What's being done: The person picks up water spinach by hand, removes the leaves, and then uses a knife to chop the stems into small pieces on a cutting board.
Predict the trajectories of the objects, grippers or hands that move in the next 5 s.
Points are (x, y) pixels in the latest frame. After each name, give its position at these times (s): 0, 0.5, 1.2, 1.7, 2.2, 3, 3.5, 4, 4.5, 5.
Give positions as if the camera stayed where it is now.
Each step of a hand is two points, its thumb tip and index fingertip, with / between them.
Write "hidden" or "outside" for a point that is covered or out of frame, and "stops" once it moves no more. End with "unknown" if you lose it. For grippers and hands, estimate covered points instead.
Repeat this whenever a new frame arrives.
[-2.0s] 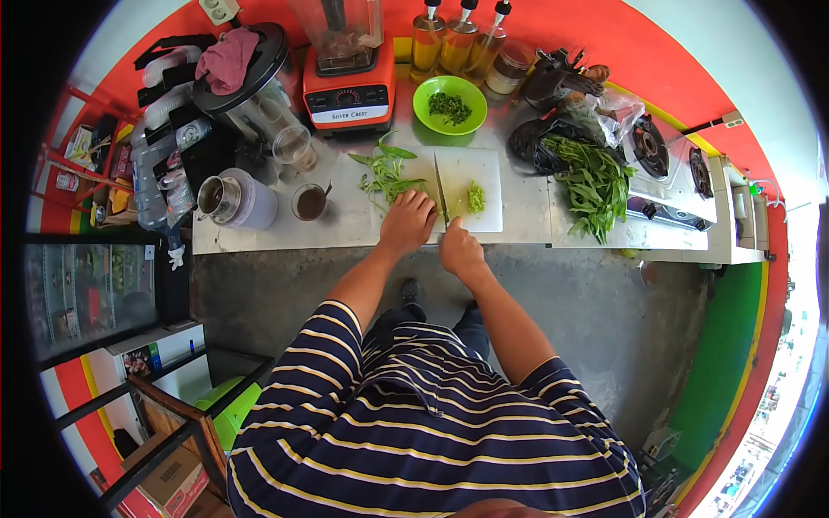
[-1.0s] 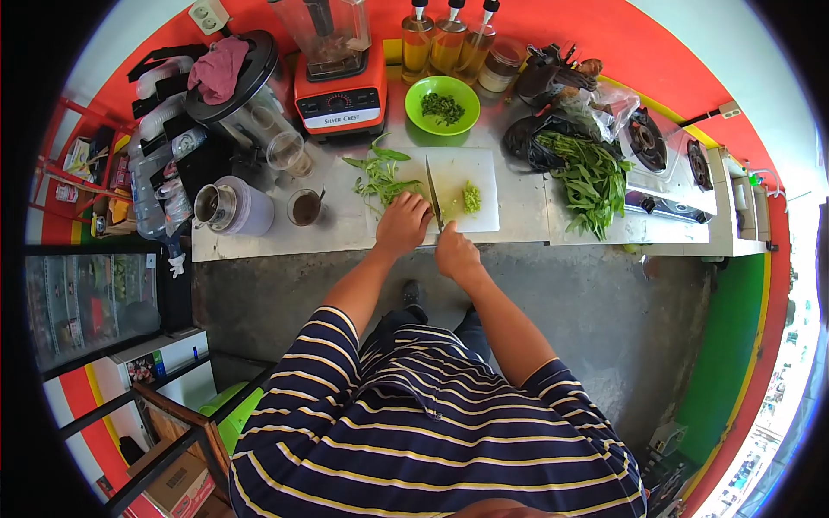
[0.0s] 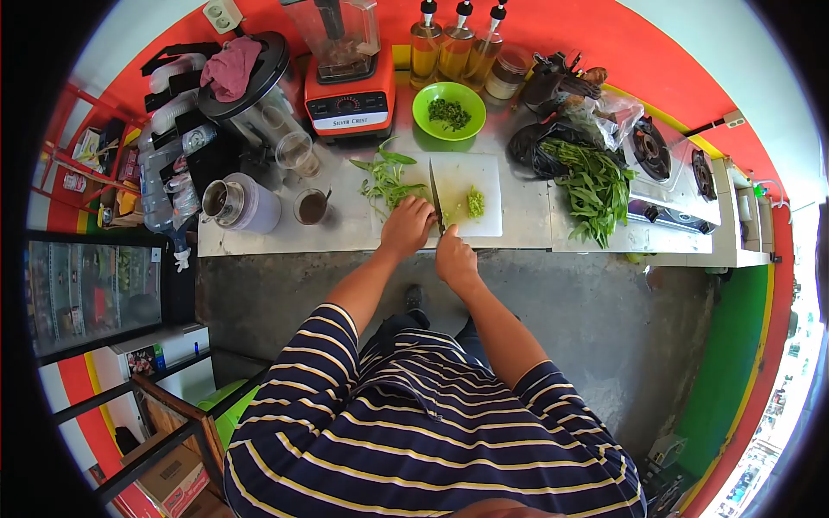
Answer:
kitchen knife: (437, 201) (455, 199) (473, 229) (470, 234) (469, 228) (463, 208) (454, 196) (449, 192) stops
water spinach stem: (437, 220) (428, 218) (397, 232) (401, 231) (414, 198) (452, 214) (454, 215) (448, 214) stops
left hand: (433, 215)/(429, 212) (427, 219)/(430, 212) (389, 233)/(395, 215) (398, 233)/(397, 229) (421, 197)/(417, 193) (439, 223)/(448, 216) (432, 228)/(451, 213) (436, 223)/(443, 213) stops
right hand: (445, 245)/(453, 235) (463, 238)/(471, 225) (489, 253)/(494, 248) (487, 256)/(492, 255) (492, 249)/(494, 248) (472, 241)/(481, 236) (469, 235)/(475, 229) (463, 236)/(469, 220) (465, 236)/(471, 220) (460, 243)/(466, 224)

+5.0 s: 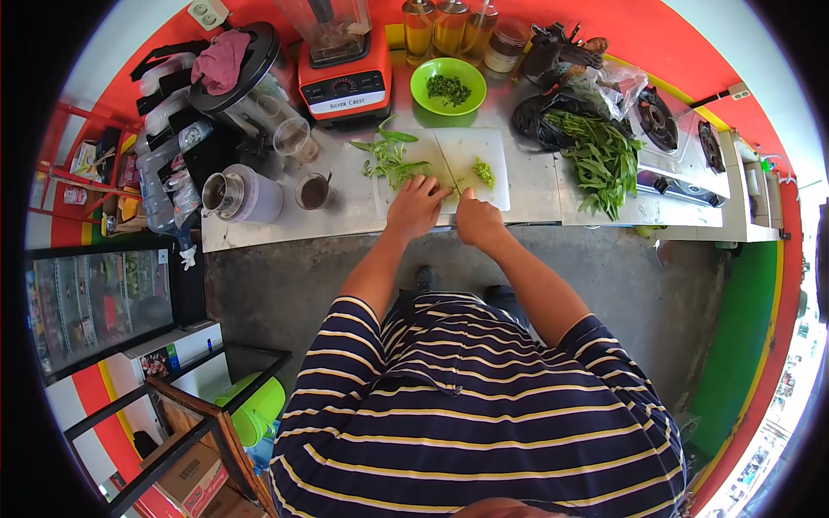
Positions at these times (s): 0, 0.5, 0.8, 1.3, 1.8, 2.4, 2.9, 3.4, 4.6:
kitchen knife: (451, 172) (450, 170) (449, 175) (447, 177) (445, 181) (443, 174) (441, 178) (474, 174) (455, 202)
right hand: (468, 219)/(473, 200) (470, 215)/(474, 199) (466, 224)/(472, 209) (464, 228)/(470, 215) (462, 234)/(469, 215) (463, 222)/(470, 205) (463, 223)/(468, 209) (485, 218)/(494, 203) (477, 242)/(482, 227)

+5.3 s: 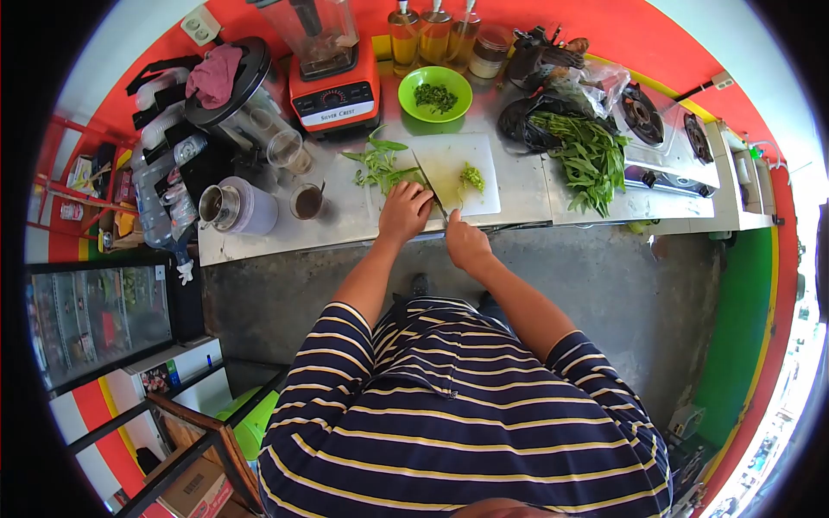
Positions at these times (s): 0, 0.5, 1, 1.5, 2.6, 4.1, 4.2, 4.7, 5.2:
kitchen knife: (433, 190) (473, 180) (462, 193) (471, 185) (440, 182) (438, 185) (449, 186) (465, 215) (492, 197)
water spinach stem: (435, 198) (436, 198) (438, 197) (439, 197) (441, 194) (429, 198) (426, 197) (405, 217) hidden
left hand: (429, 199)/(430, 192) (455, 197)/(449, 190) (434, 180)/(428, 181) (432, 195)/(430, 192) (434, 196)/(433, 189) (428, 201)/(426, 184) (425, 205)/(422, 186) (398, 219)/(394, 208) (441, 198)/(436, 193)
right hand: (457, 232)/(461, 217) (482, 225)/(492, 210) (478, 229)/(484, 215) (479, 216)/(489, 210) (463, 228)/(468, 212) (455, 224)/(460, 214) (462, 225)/(469, 216) (493, 245)/(492, 233) (512, 227)/(511, 219)

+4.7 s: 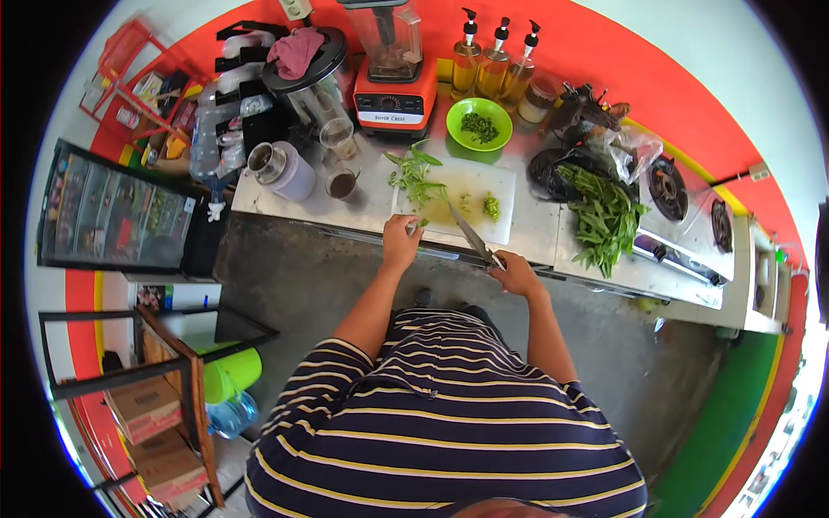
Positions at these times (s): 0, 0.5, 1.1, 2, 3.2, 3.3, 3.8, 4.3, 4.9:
kitchen knife: (474, 237) (502, 228) (502, 231) (530, 249) (492, 234) (483, 228) (483, 216) (465, 205) (466, 198)
left hand: (414, 223)/(414, 213) (457, 216)/(454, 210) (420, 194)/(422, 181) (428, 171)/(416, 162) (453, 204)/(454, 200) (447, 205)/(449, 201) (458, 208)/(459, 204) stops
right hand: (490, 270)/(493, 261) (512, 259)/(515, 253) (517, 261)/(520, 250) (530, 282)/(538, 277) (496, 265)/(505, 258) (486, 259)/(496, 253) (486, 248)/(497, 244) (471, 241)/(478, 234) (471, 236)/(479, 229)

